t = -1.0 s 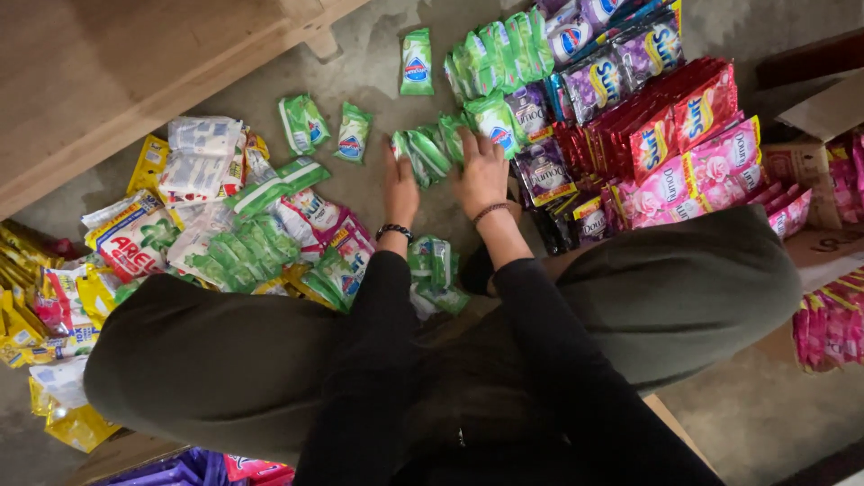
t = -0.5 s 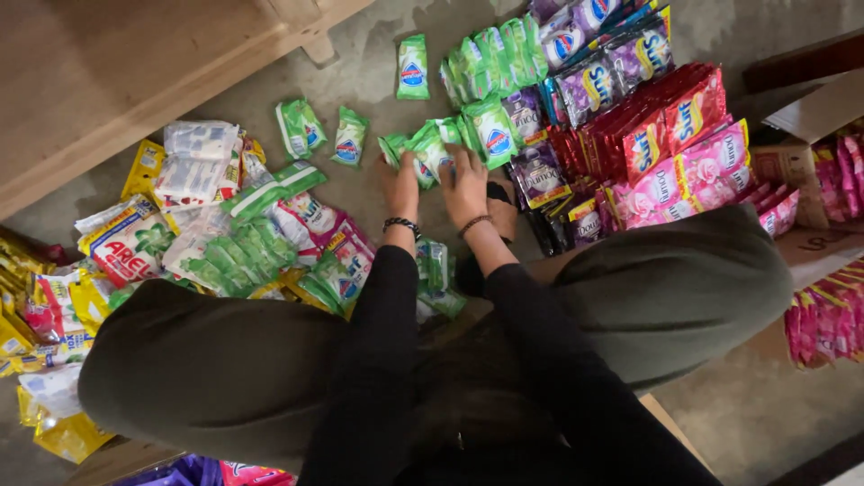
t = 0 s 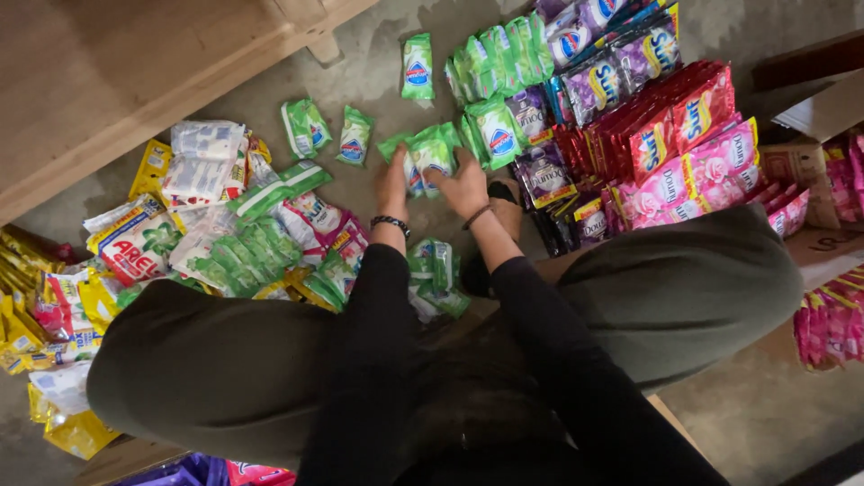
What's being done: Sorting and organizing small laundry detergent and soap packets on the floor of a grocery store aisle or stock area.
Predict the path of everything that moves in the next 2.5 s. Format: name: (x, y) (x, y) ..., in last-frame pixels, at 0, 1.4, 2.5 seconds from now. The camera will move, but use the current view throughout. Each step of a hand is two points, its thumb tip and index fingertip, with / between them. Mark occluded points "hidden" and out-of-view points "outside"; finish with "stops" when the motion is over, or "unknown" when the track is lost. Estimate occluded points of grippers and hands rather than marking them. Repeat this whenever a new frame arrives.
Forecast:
left hand: (399, 146)/(405, 149) (405, 175)/(389, 164) (398, 181)/(383, 166)
right hand: (429, 172)/(452, 143) (470, 149)/(505, 113) (482, 139)/(520, 102)

